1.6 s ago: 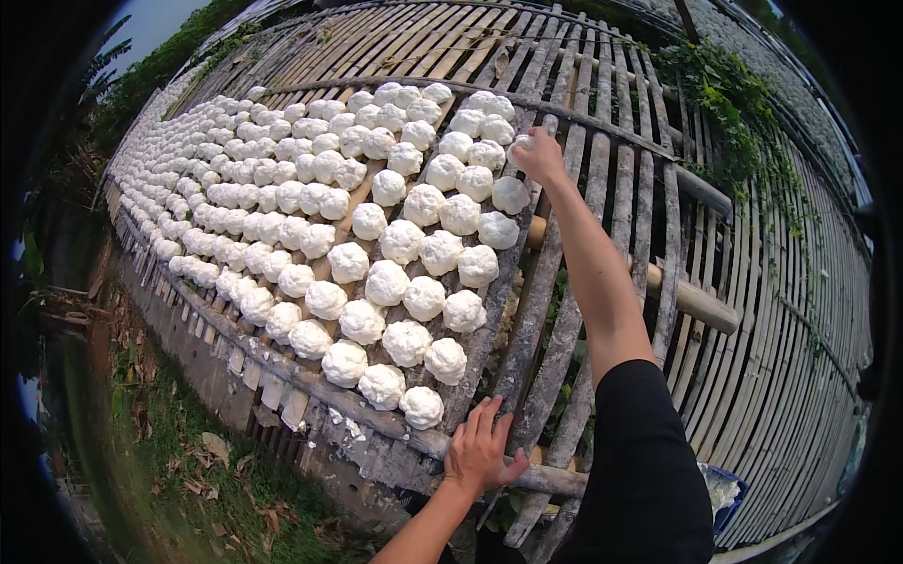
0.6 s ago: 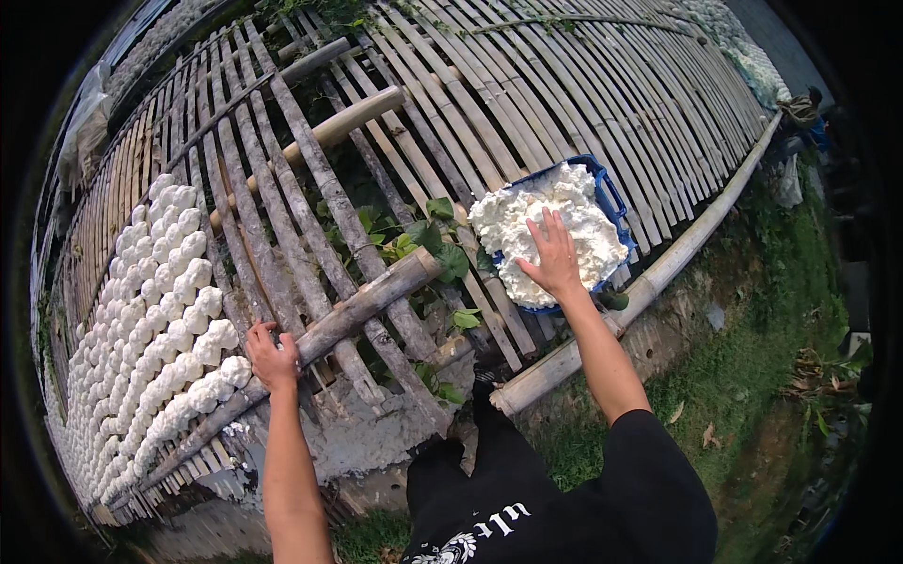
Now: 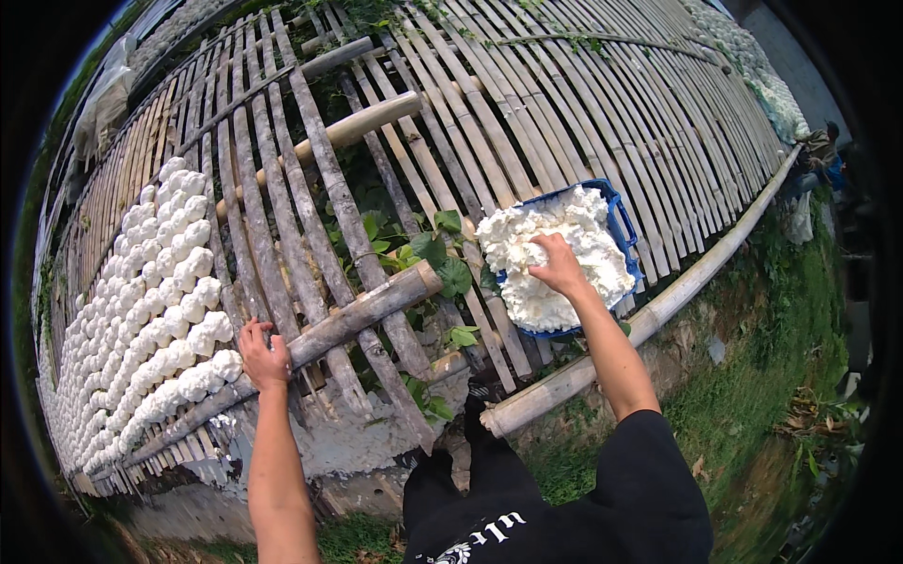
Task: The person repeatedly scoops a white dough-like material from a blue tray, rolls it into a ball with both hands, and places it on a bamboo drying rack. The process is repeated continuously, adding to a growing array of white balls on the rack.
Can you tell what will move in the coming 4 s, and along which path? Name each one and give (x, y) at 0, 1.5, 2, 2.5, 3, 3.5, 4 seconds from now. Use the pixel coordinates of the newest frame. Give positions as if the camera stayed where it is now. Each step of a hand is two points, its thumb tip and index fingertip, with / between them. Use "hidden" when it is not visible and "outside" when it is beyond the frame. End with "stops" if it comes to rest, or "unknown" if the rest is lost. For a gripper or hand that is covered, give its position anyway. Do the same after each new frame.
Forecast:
white dough ball: (538, 255) (445, 500) (386, 517) (367, 532) (370, 543) (369, 538) (355, 534)
left hand: (274, 337)/(267, 327) (414, 460)/(461, 447) (354, 520)/(352, 486) (336, 524)/(351, 503) (337, 542)/(345, 522) (337, 535)/(348, 515) (321, 529)/(328, 497)
right hand: (530, 269)/(533, 240) (455, 517)/(425, 491) (379, 535)/(372, 508) (366, 552)/(341, 532) (395, 559)/(353, 482) (400, 536)/(324, 503) (352, 556)/(332, 541)

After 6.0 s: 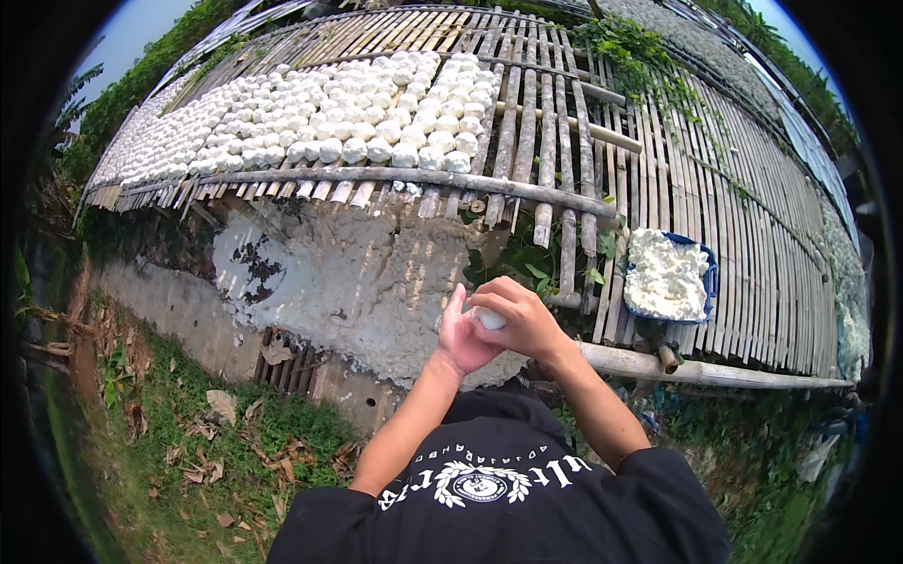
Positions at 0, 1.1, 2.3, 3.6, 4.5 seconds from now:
white dough ball: (490, 316) (503, 311) (510, 288) (539, 273) (544, 118)
left hand: (461, 289)/(500, 289) (481, 281)/(520, 280) (486, 266)/(523, 262) (513, 242)/(561, 248) (522, 197)/(510, 182)
right hand: (467, 328)/(471, 301) (488, 318)/(490, 293) (502, 299)/(504, 267) (525, 277)/(528, 260) (546, 111)/(545, 113)

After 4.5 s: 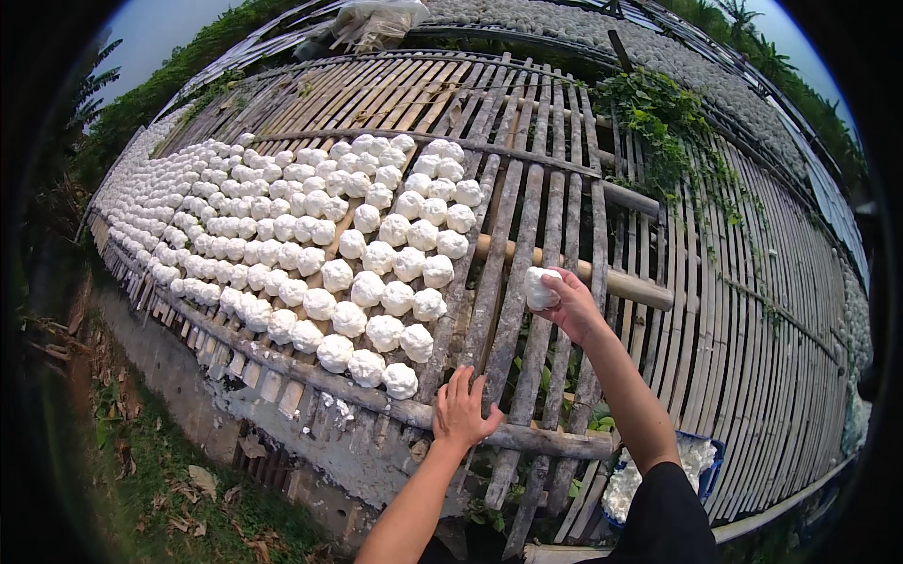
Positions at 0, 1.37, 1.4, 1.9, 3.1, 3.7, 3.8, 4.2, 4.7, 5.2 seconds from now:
white dough ball: (540, 288) (477, 173) stops
white dough ball: hidden hidden hidden hidden (657, 497) (646, 529) (598, 554) outside outside outside
left hand: (492, 406)/(480, 379) (465, 390)/(461, 367) (463, 388)/(460, 365) (454, 378)/(452, 357) (537, 530)/(542, 512) (599, 521)/(611, 529) (595, 520)/(617, 539) outside/(556, 559) (490, 562)/outside (498, 558)/(514, 560)
right hand: (545, 277)/(544, 269) (625, 518)/(631, 514) (630, 520)/(638, 514) (637, 493)/(675, 494) (632, 502)/(665, 486) (628, 544)/(652, 516) outside/(614, 542) outside (588, 532)/(608, 515) (642, 497)/(650, 491)

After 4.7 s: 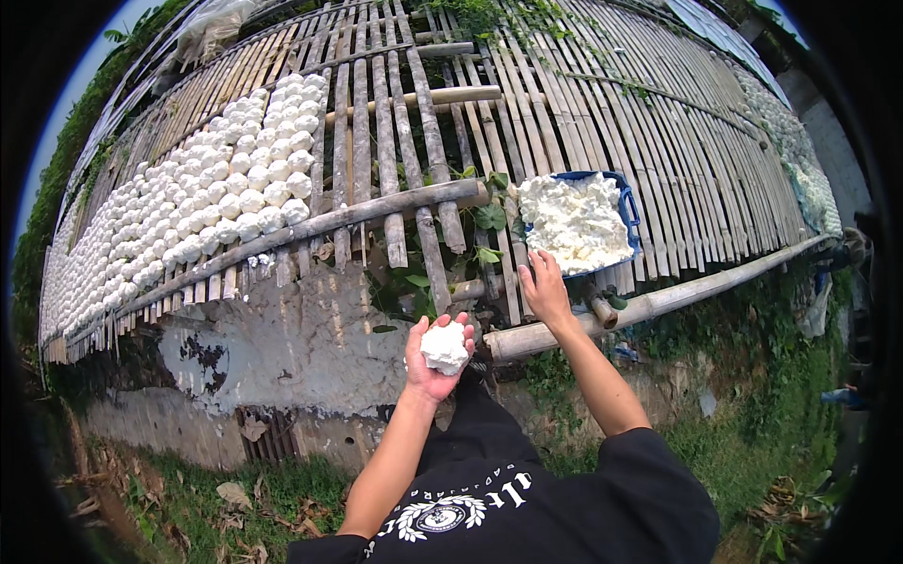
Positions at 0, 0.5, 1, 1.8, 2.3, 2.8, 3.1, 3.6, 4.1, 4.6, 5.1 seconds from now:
white dough ball: (444, 347) (460, 354) (454, 328) (397, 351) (381, 363) (374, 364) (371, 372) (377, 353) (374, 343) (380, 335) (377, 337)
left hand: (422, 318)/(445, 318) (439, 325)/(459, 326) (430, 302)/(458, 295) (356, 338)/(391, 309) (340, 348)/(377, 323) (337, 352)/(373, 329) (334, 356)/(365, 336) (340, 347)/(372, 331) (340, 335)/(381, 323) (341, 333)/(370, 313) (352, 322)/(384, 309)
right hand: (519, 277)/(530, 257) (583, 264)/(588, 257) (472, 340)/(454, 304) (378, 385)/(369, 342) (360, 392)/(348, 370) (354, 387)/(341, 361) (349, 401)/(335, 367) (345, 390)/(336, 362) (345, 369)/(346, 342) stops

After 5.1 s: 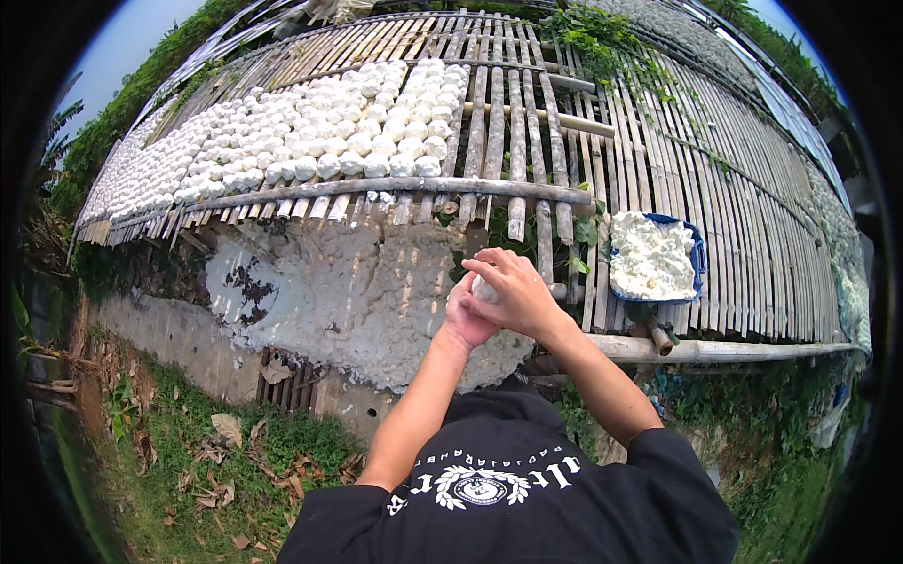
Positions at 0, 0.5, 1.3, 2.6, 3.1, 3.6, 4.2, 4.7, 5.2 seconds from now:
white dough ball: (485, 289) (491, 278) (495, 274) (468, 65) (458, 64) stops
left hand: (470, 267)/(503, 264) (467, 262)/(501, 255) (481, 232)/(524, 233) (506, 180)/(494, 159) (506, 179)/(494, 157) (480, 171)/(471, 152) (476, 299)/(474, 294) (486, 314)/(486, 312) (501, 328)/(500, 327)
right hand: (469, 294)/(475, 269) (479, 289)/(472, 256) (488, 280)/(480, 249) (466, 58)/(476, 53) (508, 98)/(507, 93) (656, 286)/(666, 281) (620, 302)/(651, 290) (633, 293)/(640, 287) (617, 292)/(649, 275)

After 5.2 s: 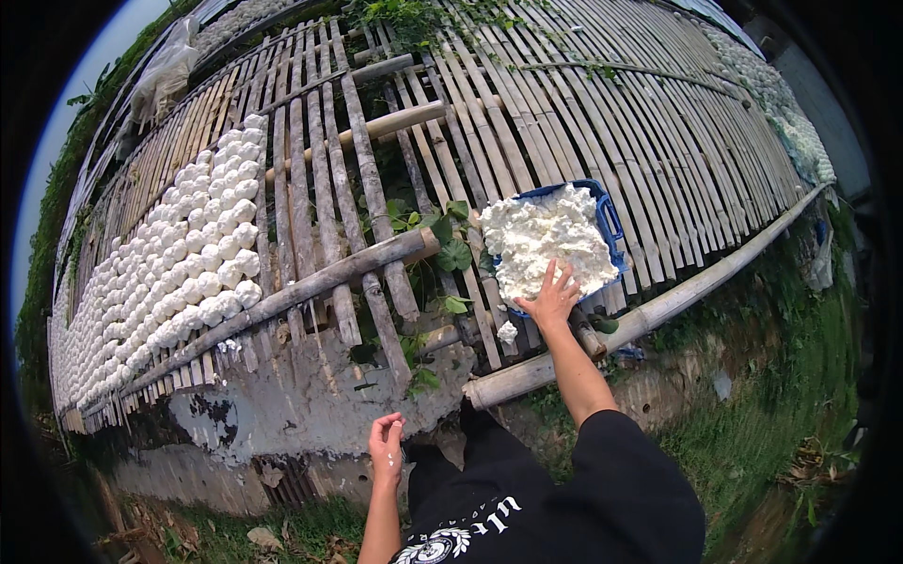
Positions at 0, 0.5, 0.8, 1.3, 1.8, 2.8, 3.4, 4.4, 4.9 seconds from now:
white dough ball: hidden (559, 270) (563, 267) (405, 401) (362, 413) (323, 459) (317, 467) (318, 470) (319, 478)
left hand: (396, 421)/(396, 416) (405, 423)/(406, 418) (437, 371)/(448, 367) (380, 372)/(420, 356) (329, 410)/(337, 375) (296, 445)/(313, 422) (296, 448)/(315, 433) (293, 448)/(317, 425) (291, 445)/(313, 424)
right hand: (522, 297)/(554, 260) (549, 276)/(564, 255) (543, 271)/(552, 251) (397, 433)/(387, 372) (337, 430)/(350, 390) (313, 483)/(293, 457) (308, 488)/(288, 467) (313, 488)/(289, 469) (313, 501)/(293, 478)

